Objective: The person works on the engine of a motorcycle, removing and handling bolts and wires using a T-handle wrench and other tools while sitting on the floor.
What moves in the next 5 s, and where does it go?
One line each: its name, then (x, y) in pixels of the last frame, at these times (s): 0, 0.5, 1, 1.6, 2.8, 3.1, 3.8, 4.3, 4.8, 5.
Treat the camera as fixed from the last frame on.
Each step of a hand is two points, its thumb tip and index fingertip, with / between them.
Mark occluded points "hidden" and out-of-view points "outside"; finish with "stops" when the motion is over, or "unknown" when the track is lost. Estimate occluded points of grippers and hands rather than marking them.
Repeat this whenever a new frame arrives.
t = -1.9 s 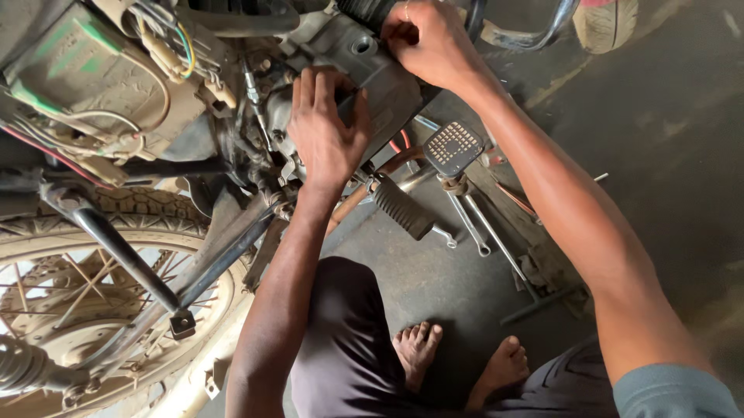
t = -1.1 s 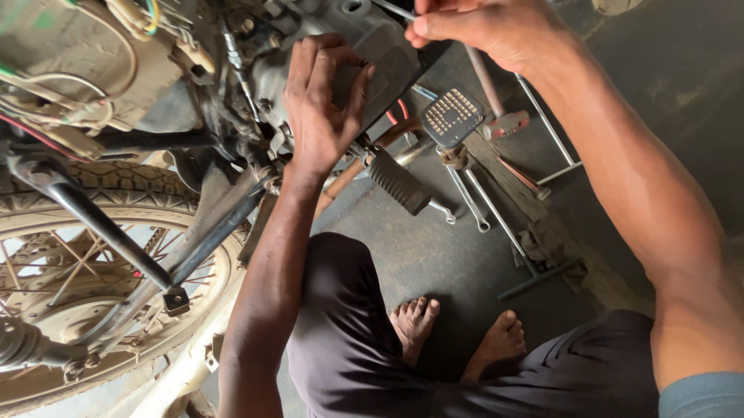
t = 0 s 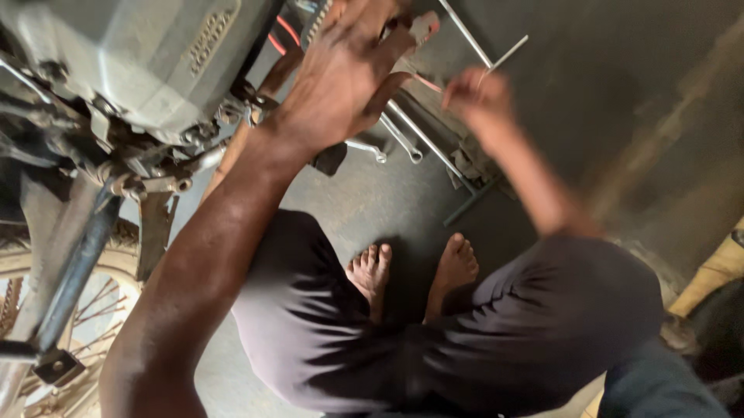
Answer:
T-handle wrench with teal handle: (456, 171) (456, 171) (456, 171) (456, 171) (472, 137) (509, 96) (409, 77) (409, 81) (408, 81) (395, 83)
left hand: (406, 80)/(416, 40) (382, 54)/(407, 42) (381, 56)/(393, 44) (379, 48)/(397, 38) (347, 63)/(353, 9) (375, 73)/(397, 28) (402, 95)/(398, 73) (408, 123)/(402, 91) (395, 142)/(387, 84) (391, 144)/(372, 82)
right hand: (447, 99)/(449, 90) (412, 184)/(413, 181) (417, 182)/(419, 174) (414, 185)/(421, 171) (540, 117)/(501, 141) (558, 110)/(541, 131) (485, 87)/(455, 95) (481, 84)/(453, 94) (470, 90)/(447, 96) (454, 94)/(430, 100)

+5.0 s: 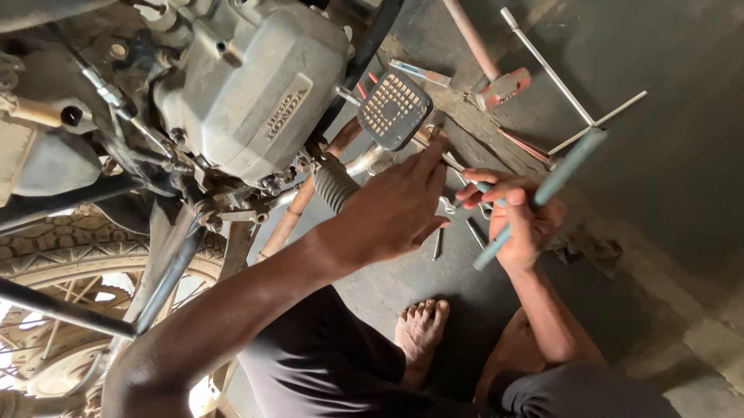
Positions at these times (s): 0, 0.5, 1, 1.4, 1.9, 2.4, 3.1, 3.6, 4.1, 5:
T-handle wrench with teal handle: (459, 168) (456, 168) (450, 167) (449, 170) (458, 174) (456, 177) (455, 171) (446, 185) (453, 175) (460, 155)
left hand: (445, 229)/(434, 169) (444, 229)/(429, 173) (436, 221)/(416, 173) (507, 208)/(507, 156) (570, 203)/(523, 213) (450, 190)/(473, 154) (452, 198)/(467, 172) (451, 180)/(448, 178) (457, 171)/(450, 169) (444, 156)/(452, 144)
right hand: (515, 192)/(491, 192) (504, 199)/(482, 198) (490, 185)/(487, 182) (468, 203)/(485, 192) (471, 218)/(485, 196) (466, 180)/(489, 164) (463, 273)/(451, 271) (568, 207)/(580, 208) (527, 220)/(529, 192) (544, 213)/(532, 207)

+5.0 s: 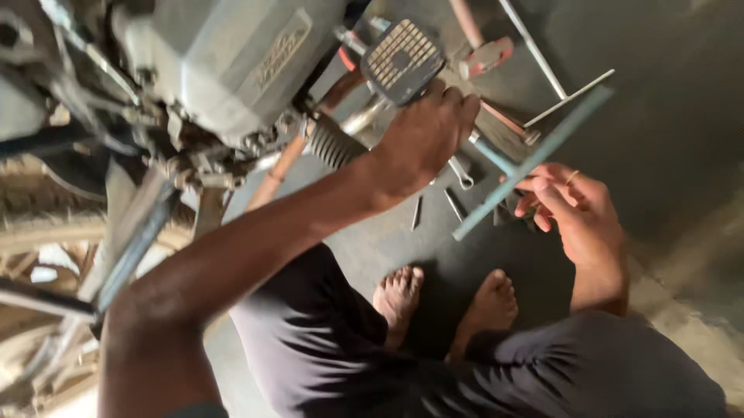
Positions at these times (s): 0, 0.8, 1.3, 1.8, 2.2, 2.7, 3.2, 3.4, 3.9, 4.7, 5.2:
T-handle wrench with teal handle: (463, 128) (454, 138) (454, 137) (454, 136) (464, 147) (470, 183) (467, 207) (464, 219) (460, 223) (466, 214) (457, 211)
left hand: (451, 126)/(460, 113) (442, 133)/(444, 128) (444, 131)/(444, 126) (437, 136)/(444, 126) (456, 143)/(459, 133) (460, 186)/(461, 178) (465, 198)/(456, 189) (461, 209)/(455, 203) (450, 216)/(469, 217) (449, 212)/(445, 206) (436, 234)/(437, 206)
right hand: (541, 184)/(529, 180) (518, 216)/(493, 209) (561, 180)/(558, 170) (627, 56)/(635, 35) (384, 13)/outside (324, 31)/outside (392, 60)/(393, 35) (457, 108)/(456, 100) (469, 227)/(480, 213) (420, 236)/(423, 232) (440, 237)/(443, 237)

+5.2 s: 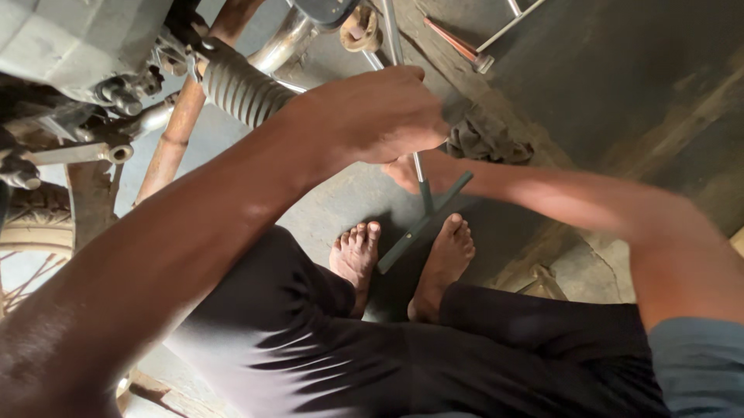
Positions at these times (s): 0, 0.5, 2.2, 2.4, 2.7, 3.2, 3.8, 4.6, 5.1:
T-handle wrench with teal handle: (415, 151) (416, 149) (478, 161) (473, 175) (401, 105) (347, 99) (333, 91) (327, 97) (346, 94)
left hand: (393, 183)/(389, 147) (405, 137)/(399, 136) (432, 171)/(500, 149) (425, 172)/(476, 167) (367, 111)/(405, 98) (361, 125)/(369, 89) (355, 125)/(357, 103) (356, 122)/(350, 106) (357, 103)/(354, 92)
right hand: (396, 174)/(399, 174) (408, 166)/(414, 163) unknown

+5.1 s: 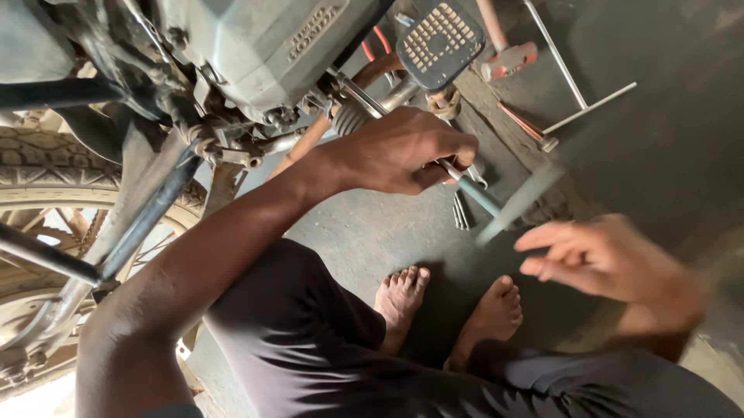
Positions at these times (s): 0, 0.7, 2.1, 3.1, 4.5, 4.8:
T-handle wrench with teal handle: (444, 164) (445, 166) (442, 165) (466, 236) (438, 233) (440, 233)
left hand: (450, 172)/(452, 164) (452, 174)/(471, 165) (445, 172)/(464, 166) (472, 258)/(477, 242) (439, 262)/(444, 249) (441, 259)/(444, 245)
right hand: (537, 263)/(525, 242) (511, 261)/(497, 250) (643, 150)/(663, 136) (365, 19)/(349, 26) (338, 63)/(323, 59) (343, 67)/(327, 59)

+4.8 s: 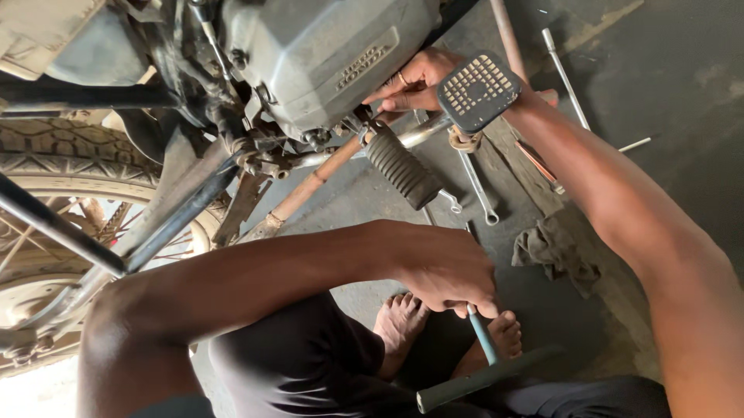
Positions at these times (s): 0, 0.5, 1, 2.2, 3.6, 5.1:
T-handle wrench with teal handle: (463, 288) (457, 287) (456, 310) (539, 314) (390, 244) (399, 239)
steel engine cover bolt: (374, 113) (372, 111) (516, 178) hidden (487, 248) (487, 248)
left hand: (460, 314)/(465, 301) (455, 315)/(455, 297) (453, 334)/(455, 319) (550, 360)/(574, 352) (406, 290)/(413, 274) (412, 277)/(414, 267)
right hand: (388, 111)/(373, 100) (390, 109)/(376, 101) (522, 175)/(518, 173) (592, 176)/(581, 164) (401, 323)/(399, 307) (475, 279)/(535, 246)

